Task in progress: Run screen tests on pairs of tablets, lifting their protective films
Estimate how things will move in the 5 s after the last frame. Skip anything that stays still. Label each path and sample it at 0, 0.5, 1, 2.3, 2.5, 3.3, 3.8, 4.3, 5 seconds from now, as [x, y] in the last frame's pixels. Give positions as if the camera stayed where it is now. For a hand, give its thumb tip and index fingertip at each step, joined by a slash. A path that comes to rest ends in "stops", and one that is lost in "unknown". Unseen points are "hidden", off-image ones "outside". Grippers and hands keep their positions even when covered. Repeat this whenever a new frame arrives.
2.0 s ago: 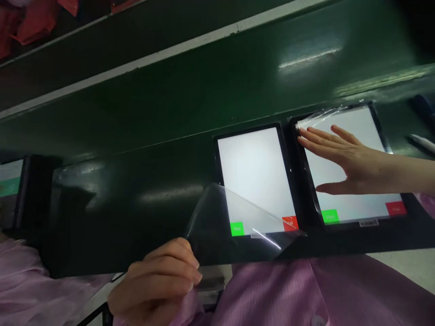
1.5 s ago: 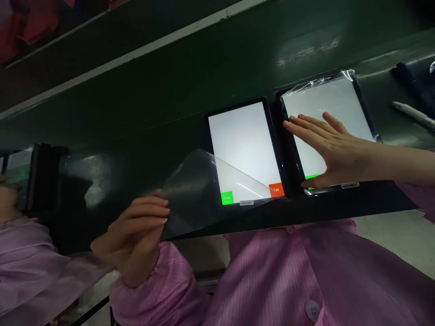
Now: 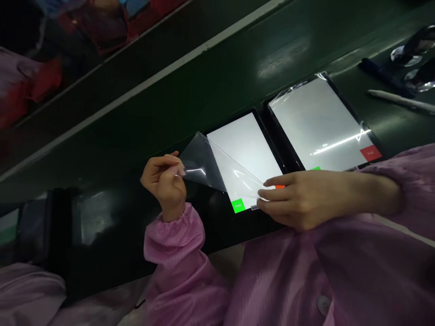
clear protective film: [221, 170] [221, 166] hidden [222, 87] [222, 87] [237, 142] [247, 163] stops
left hand: [173, 164]/[175, 169] [182, 166]/[182, 168] [199, 148]/[197, 135] [192, 133]/[198, 130] [192, 133]/[198, 130] [189, 135]/[198, 132] [202, 165]/[202, 152] [223, 192]/[206, 174] [209, 165]/[196, 155]
right hand: [271, 209]/[273, 215] [271, 205]/[276, 207] unknown

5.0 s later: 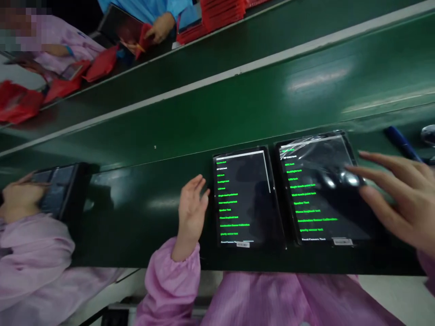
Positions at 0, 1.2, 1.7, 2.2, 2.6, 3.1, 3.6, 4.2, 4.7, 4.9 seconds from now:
left hand: [209, 194]/[201, 178] [225, 151]/[233, 142] [223, 153]/[232, 154] [217, 147]/[223, 144] [212, 208]/[208, 192] [223, 229]/[212, 204] [222, 175]/[222, 165] [217, 175]/[220, 168] [222, 172]/[226, 167] [222, 172]/[226, 167]

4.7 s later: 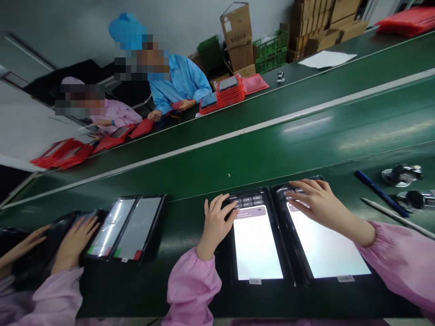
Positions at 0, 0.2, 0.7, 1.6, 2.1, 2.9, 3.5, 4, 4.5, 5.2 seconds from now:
black tablet: [256, 235] [256, 235] [256, 235] [256, 235] [256, 235] [228, 161] [307, 141] stops
black tablet: [324, 232] [324, 232] [324, 232] [324, 232] [324, 232] [275, 149] [325, 139] stops
black tablet: [111, 227] [111, 227] [111, 227] [111, 227] [111, 227] [111, 227] [111, 227] hidden hidden [244, 227]
black tablet: [139, 228] [139, 228] [139, 228] [139, 228] [139, 228] [139, 228] [139, 228] hidden hidden [302, 218]
clear protective film: [256, 235] [256, 235] [256, 235] [256, 235] [256, 235] [235, 157] hidden hidden hidden hidden
left hand: [233, 209]/[236, 204] [233, 209]/[236, 205] [225, 198]/[224, 192] [241, 204]/[231, 188] [237, 215]/[228, 194] [219, 179]/[218, 169] unknown
right hand: [292, 199]/[286, 195] [292, 198]/[285, 196] [314, 177]/[308, 166] [321, 189]/[313, 169] [329, 202]/[322, 178] [294, 169]/[290, 158] unknown

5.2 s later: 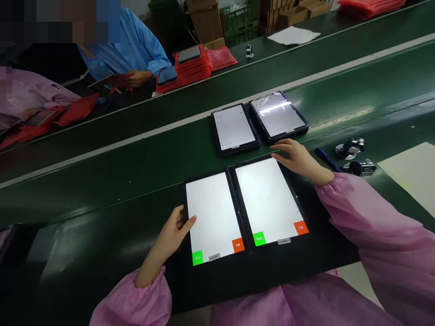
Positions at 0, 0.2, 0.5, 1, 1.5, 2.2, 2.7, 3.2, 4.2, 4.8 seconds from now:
clear protective film: [270, 200] [271, 200] [270, 220] [279, 244] [272, 208] [268, 202] stops
blue marker pen: [327, 159] [327, 159] [327, 159] [327, 159] [330, 161] [280, 231] [266, 160] [275, 185] hidden [316, 160]
blue pen cap: hidden hidden hidden hidden hidden [265, 259] [243, 260] [238, 224] hidden hidden
left hand: [198, 213]/[190, 207] [196, 212]/[183, 204] [264, 255]/[274, 254] [269, 269]/[275, 266] [266, 183]/[271, 172] [257, 259]/[254, 288] [240, 264]/[251, 267] [240, 224]/[242, 225] [182, 172]/[195, 171] [198, 247]/[198, 226]
right hand: [272, 155]/[268, 152] [270, 154]/[269, 156] [296, 252]/[293, 267] [309, 176]/[305, 174] [337, 169]/[338, 177] [268, 196]/[277, 223] [248, 162]/[264, 169] [246, 186]/[270, 192] [297, 163]/[293, 160] [269, 168]/[279, 173]

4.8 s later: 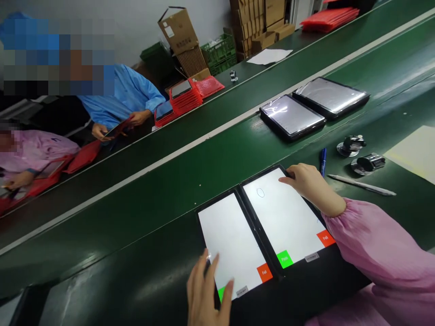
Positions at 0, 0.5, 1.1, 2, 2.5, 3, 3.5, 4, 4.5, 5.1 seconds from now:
black tablet: [232, 244] [232, 244] [232, 244] [232, 244] [232, 244] [232, 244] [232, 244] [232, 244] [236, 234] [242, 232]
black tablet: [285, 216] [288, 213] [288, 213] [288, 213] [296, 201] [300, 208] stops
clear protective film: [285, 216] [285, 216] [285, 216] [285, 216] [291, 207] [296, 206] [296, 206] hidden hidden hidden
clear protective film: [232, 244] [232, 244] [232, 244] [235, 240] [256, 295] [218, 306] [215, 246] [213, 198] [210, 178] [218, 192]
left hand: [221, 277]/[217, 254] [277, 266]/[277, 276] [279, 255]/[281, 259] [228, 193]/[232, 194] outside outside [176, 244]/[182, 247] [188, 285]/[194, 237] [244, 282]/[200, 255] [259, 290]/[204, 269]
right hand: [276, 177]/[287, 180] [284, 207]/[276, 202] [262, 163]/[260, 167] [291, 211]/[279, 203] [261, 202]/[265, 204] outside [261, 304]/[274, 304] [225, 182]/[227, 182] [229, 162]/[233, 161] [230, 178]/[235, 176]

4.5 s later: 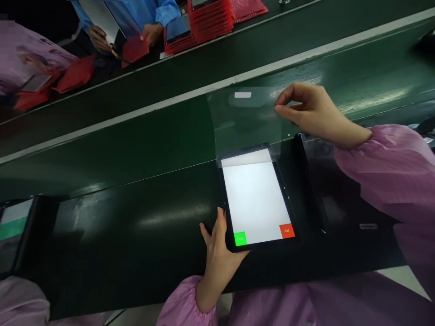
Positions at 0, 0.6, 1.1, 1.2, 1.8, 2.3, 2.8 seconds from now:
clear protective film: [246, 125] [245, 151] [243, 139] [242, 136] [246, 146] [237, 145] [248, 163]
left hand: [251, 240]/[214, 208] [265, 249]/[216, 221] [264, 250]/[215, 219] [265, 249]/[215, 219] [276, 245]/[263, 221] [239, 254]/[246, 255] [247, 254]/[244, 248]
right hand: [273, 111]/[279, 110] [261, 136]/[267, 135] [264, 125]/[270, 123] [266, 121]/[273, 120] [277, 141]/[287, 139] [281, 141]/[291, 138] [296, 164]/[301, 163]

